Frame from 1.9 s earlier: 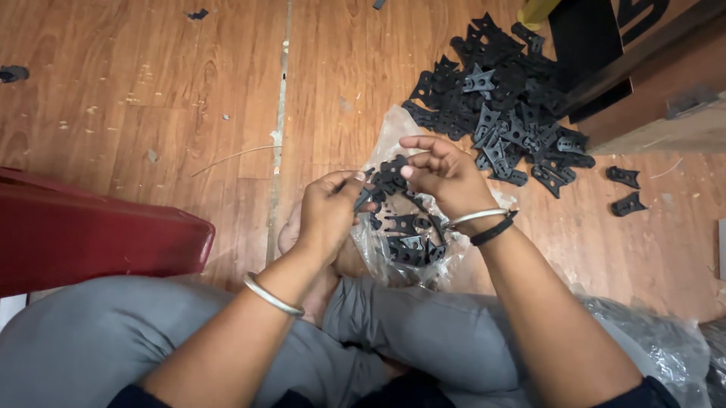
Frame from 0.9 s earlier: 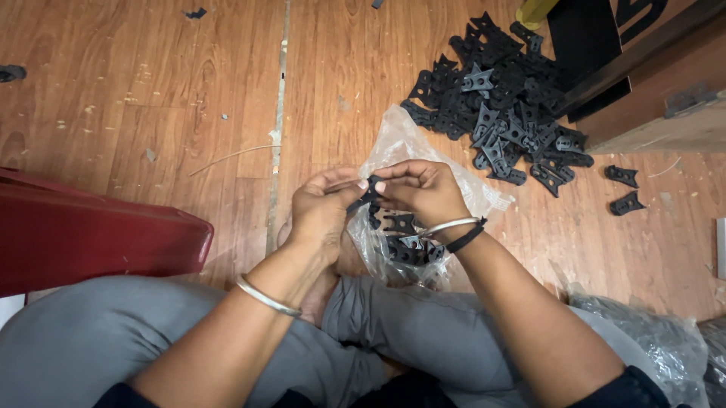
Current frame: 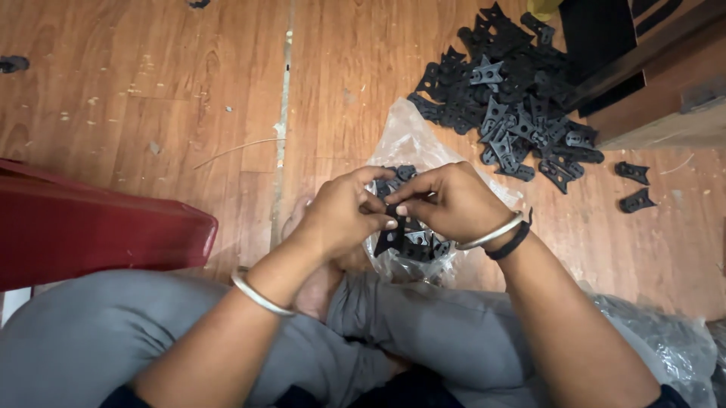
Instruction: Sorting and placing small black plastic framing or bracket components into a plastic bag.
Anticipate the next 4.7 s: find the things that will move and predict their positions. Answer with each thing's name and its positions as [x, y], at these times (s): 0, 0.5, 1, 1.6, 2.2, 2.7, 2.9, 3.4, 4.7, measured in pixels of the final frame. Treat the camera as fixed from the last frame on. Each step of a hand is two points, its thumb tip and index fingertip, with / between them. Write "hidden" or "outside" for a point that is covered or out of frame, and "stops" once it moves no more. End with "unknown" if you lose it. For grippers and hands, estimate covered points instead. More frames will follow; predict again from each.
black plastic bracket plate: [390, 230] [393, 228] [389, 211] hidden hidden hidden hidden hidden hidden
small round black plastic clip: [391, 211] [395, 203] [391, 185] hidden hidden hidden hidden hidden hidden
black plastic bracket plate: hidden hidden hidden hidden hidden [345, 175] [352, 181] [370, 203] [373, 198]
small round black plastic clip: hidden hidden hidden hidden hidden hidden hidden [399, 169] [380, 172]
left hand: [388, 222]/[391, 177] [390, 212]/[367, 198] [401, 203]/[402, 210] [388, 195]/[358, 193] [384, 205]/[365, 221] [355, 184]/[359, 185] [361, 182]/[365, 187] [359, 171]/[382, 180] [376, 184]/[375, 181]
right hand: [405, 209]/[393, 199] [411, 199]/[398, 190] [404, 189]/[394, 176] [518, 125]/[515, 111] [394, 213]/[403, 203] [381, 206]/[384, 203] [373, 221]/[382, 217] [406, 158]/[407, 161] [391, 180]/[386, 169]

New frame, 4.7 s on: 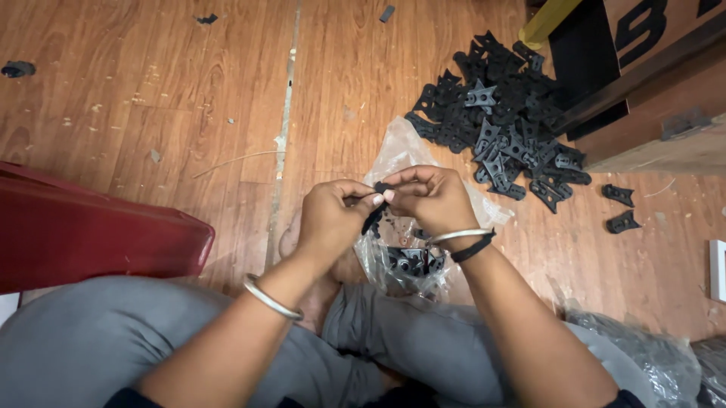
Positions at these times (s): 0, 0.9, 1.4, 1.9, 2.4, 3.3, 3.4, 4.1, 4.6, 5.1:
black plastic bracket plate: hidden hidden hidden hidden hidden [358, 211] [362, 207] [357, 203] [375, 214] [382, 219]
small round black plastic clip: hidden hidden hidden hidden hidden hidden hidden hidden [410, 197] [396, 191]
left hand: [378, 199]/[376, 197] [396, 267]/[362, 251] [378, 293]/[357, 290] [379, 293]/[361, 285] [375, 288]/[363, 283] [354, 187]/[359, 193] [356, 188]/[359, 194] [364, 194]/[359, 194] [382, 216]/[384, 207] [388, 220]/[395, 213]
right hand: [392, 196]/[388, 186] [517, 128]/[536, 116] unknown

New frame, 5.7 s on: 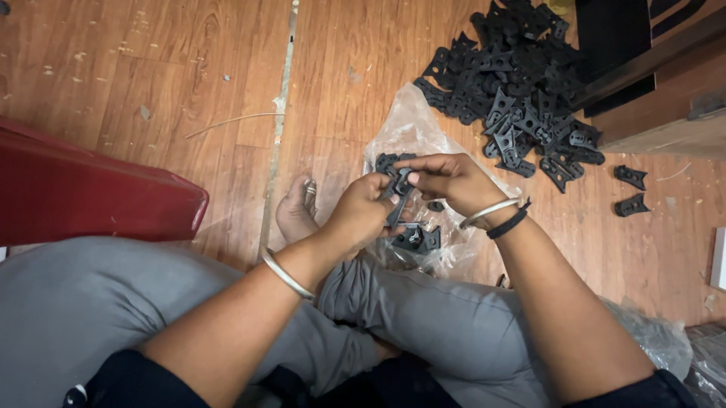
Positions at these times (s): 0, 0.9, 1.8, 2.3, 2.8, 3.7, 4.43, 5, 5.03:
black plastic bracket plate: hidden hidden hidden [402, 198] [380, 199] [384, 195] stops
left hand: [397, 196]/[405, 191] [398, 188]/[399, 195] [370, 163]/[372, 181] [389, 174]/[391, 208] [380, 170]/[401, 188] [384, 176]/[390, 181] [389, 171]/[401, 180] [394, 173]/[400, 184] [394, 173]/[400, 184]
right hand: [412, 180]/[397, 169] [414, 184]/[404, 175] [414, 182]/[417, 157] [419, 217]/[399, 152] [394, 188]/[383, 175] [405, 199]/[410, 191] [420, 168]/[415, 149] [411, 175]/[404, 163] [411, 175]/[404, 163]

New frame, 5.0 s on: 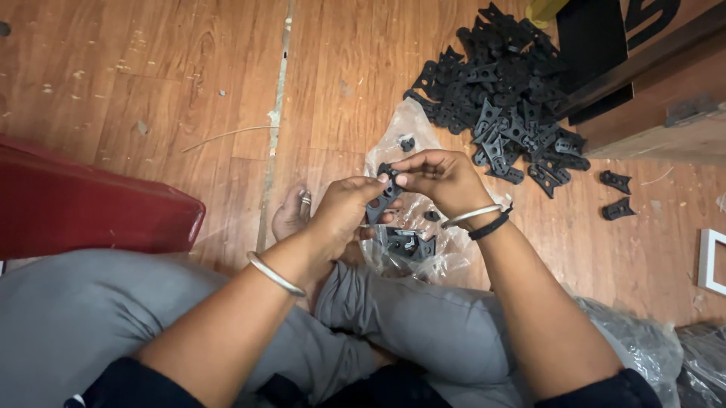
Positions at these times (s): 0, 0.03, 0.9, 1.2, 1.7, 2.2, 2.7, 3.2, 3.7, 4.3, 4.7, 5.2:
black plastic bracket plate: [381, 199] [380, 200] [377, 198] [375, 193] [372, 202] [371, 193] [373, 178] [377, 185] [372, 173] hidden hidden hidden
small round black plastic clip: [387, 172] [387, 172] [385, 173] [387, 173] [382, 177] [377, 181] [384, 154] [381, 156] [380, 163] hidden hidden hidden
left hand: [384, 180]/[390, 190] [385, 180]/[391, 190] [377, 170]/[388, 179] [372, 168]/[384, 178] [376, 175]/[380, 187] [368, 172]/[373, 180] [372, 159]/[380, 159] [369, 161]/[366, 165] [375, 171]/[370, 155] [382, 264]/[362, 211] [380, 252]/[367, 249] [376, 211]/[372, 218]
right hand: [401, 181]/[395, 169] [401, 181]/[394, 169] [401, 171]/[395, 163] [407, 164]/[399, 156] [391, 177]/[386, 168] [386, 175]/[385, 166] [387, 169]/[384, 175] [389, 175]/[390, 177] [455, 182]/[452, 157] [483, 167]/[483, 156] [412, 246]/[416, 234] [403, 182]/[402, 161]

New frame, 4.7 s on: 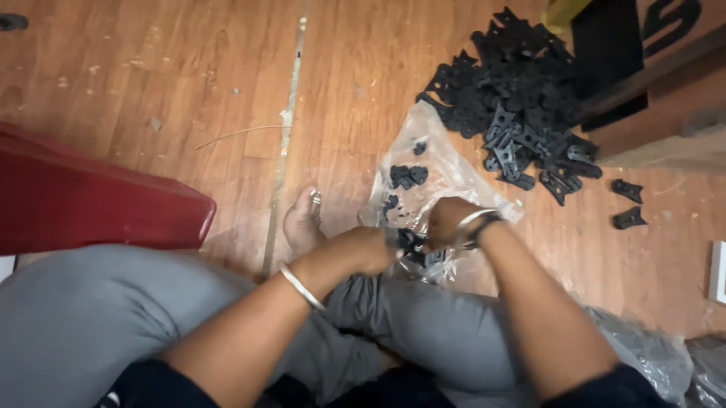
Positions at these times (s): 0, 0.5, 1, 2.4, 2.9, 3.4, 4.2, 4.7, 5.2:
black plastic bracket plate: hidden [394, 236] hidden [412, 224] [406, 225] [408, 209] hidden hidden hidden
small round black plastic clip: [417, 175] [420, 175] [422, 183] [427, 199] [425, 203] [422, 183] hidden hidden hidden
left hand: [396, 254]/[382, 250] [394, 212]/[388, 219] [413, 226]/[407, 235] [417, 193]/[420, 214] [416, 208]/[412, 214] [408, 195]/[405, 194] [406, 206]/[372, 206] [399, 211]/[368, 207] [401, 209]/[400, 227]
right hand: [427, 249]/[432, 237] [420, 185]/[420, 163] [417, 194]/[426, 174] [431, 205]/[423, 191] [430, 207]/[425, 196] [422, 195]/[422, 183] [516, 144]/[514, 147] [422, 244]/[421, 232] [414, 205]/[405, 202]

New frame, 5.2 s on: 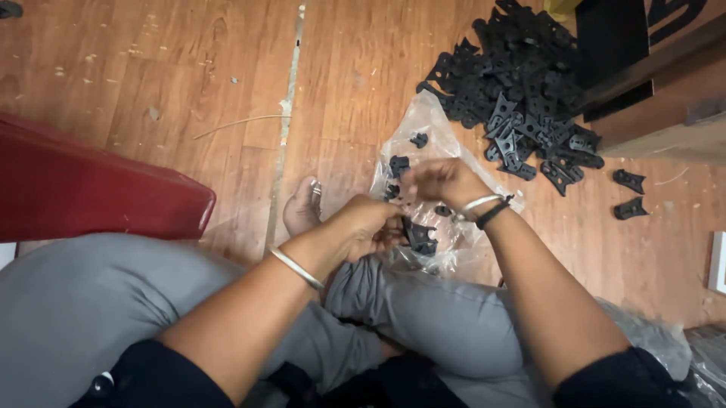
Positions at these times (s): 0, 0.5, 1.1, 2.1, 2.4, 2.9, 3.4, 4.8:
black plastic bracket plate: [408, 229] [410, 233] [408, 225] [408, 217] [419, 222] [420, 225] [407, 227] [494, 68]
left hand: [402, 205]/[401, 223] [410, 206]/[430, 210] [411, 201]/[426, 206] [409, 194]/[415, 199] [413, 200]/[418, 197] [415, 216]/[416, 202] [419, 211]/[412, 205] [402, 201]/[391, 221]
right hand: [415, 201]/[406, 197] [420, 190]/[426, 186] [419, 189]/[421, 183] [427, 182]/[416, 175] [430, 186]/[419, 177] [426, 194]/[414, 186] [423, 202]/[414, 195] [434, 224]/[434, 210]

